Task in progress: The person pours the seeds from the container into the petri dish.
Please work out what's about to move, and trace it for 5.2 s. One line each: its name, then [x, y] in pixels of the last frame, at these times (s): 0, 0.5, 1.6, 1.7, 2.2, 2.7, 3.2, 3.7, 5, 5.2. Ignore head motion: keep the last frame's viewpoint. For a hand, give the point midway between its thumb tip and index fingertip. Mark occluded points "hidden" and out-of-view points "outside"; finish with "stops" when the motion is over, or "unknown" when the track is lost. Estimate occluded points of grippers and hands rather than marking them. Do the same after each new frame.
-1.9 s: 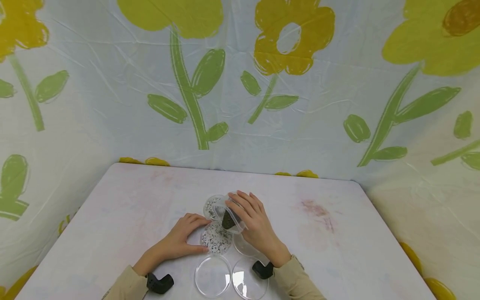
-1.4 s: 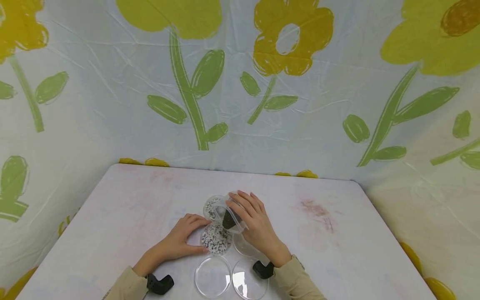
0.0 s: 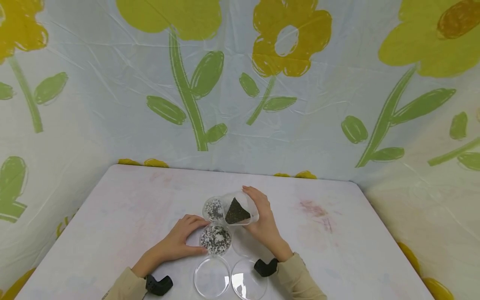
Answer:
clear plastic seed container: [239, 209] [255, 198] [278, 200] stops
right hand: [248, 204] [265, 198] [289, 199] [289, 199] [297, 213] [285, 235] [265, 241] [258, 239] [260, 235] [258, 233]

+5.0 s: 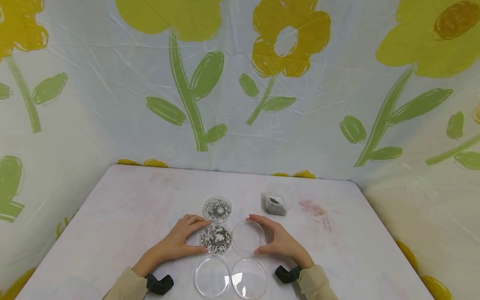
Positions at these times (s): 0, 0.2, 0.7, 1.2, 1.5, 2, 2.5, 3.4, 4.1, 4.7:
clear petri dish lid: [247, 237] [246, 235] [243, 233] [245, 233] [245, 230] [239, 228] [228, 227] [213, 238] [215, 240] [217, 239]
left hand: [217, 236] [217, 235] [218, 237] [219, 239] [219, 238] [218, 237] [218, 238] [215, 235] [211, 236] [205, 255]
right hand: [260, 234] [258, 232] [252, 231] [252, 232] [253, 230] [247, 226] [235, 227] [216, 240] [219, 239] [258, 199]

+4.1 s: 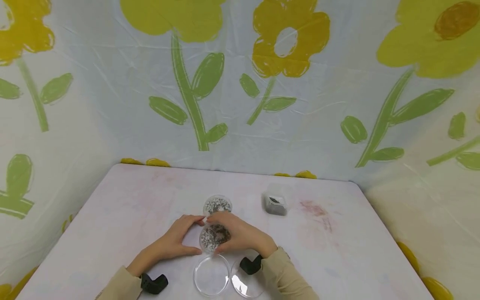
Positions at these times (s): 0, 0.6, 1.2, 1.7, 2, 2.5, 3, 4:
clear plastic seed container: [277, 201] [277, 201] [277, 201] [280, 199] [279, 198] [279, 200] [283, 195] [267, 209]
left hand: [211, 234] [204, 253] [212, 273] [216, 279] stops
right hand: [219, 237] [257, 198] [304, 180] [293, 195] [287, 196] [287, 198] [290, 195] [274, 209]

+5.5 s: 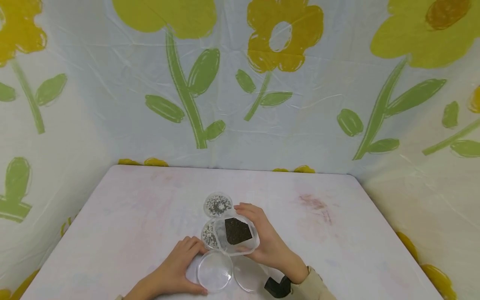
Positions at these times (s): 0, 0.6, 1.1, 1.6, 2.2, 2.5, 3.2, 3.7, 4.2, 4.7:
clear plastic seed container: [236, 232] [232, 235] [232, 235] [229, 239] [226, 241] [225, 243] [222, 247] [222, 246] [225, 243] [225, 242]
right hand: [243, 229] [240, 231] [241, 230] [239, 233] [233, 236] [233, 236] [227, 243] [230, 240] [236, 235] [238, 234]

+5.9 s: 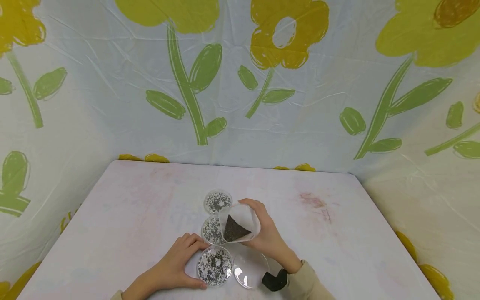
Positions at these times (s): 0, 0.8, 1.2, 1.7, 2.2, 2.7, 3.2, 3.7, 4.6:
clear plastic seed container: [239, 224] [264, 192] [260, 188] stops
right hand: [246, 221] [270, 193] [268, 187] [269, 185] [278, 193] [285, 219] [272, 248] [262, 270] [260, 263]

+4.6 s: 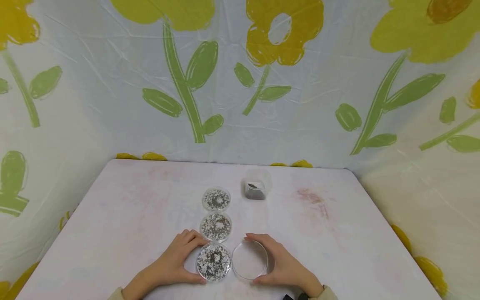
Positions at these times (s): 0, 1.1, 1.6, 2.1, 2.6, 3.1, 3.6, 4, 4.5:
clear petri dish lid: [250, 259] [244, 253] [236, 251] [231, 250] [221, 256] [215, 262] [213, 266] stops
right hand: [258, 259] [250, 248] [242, 248] [237, 247] [226, 253] [219, 259] [214, 268] stops

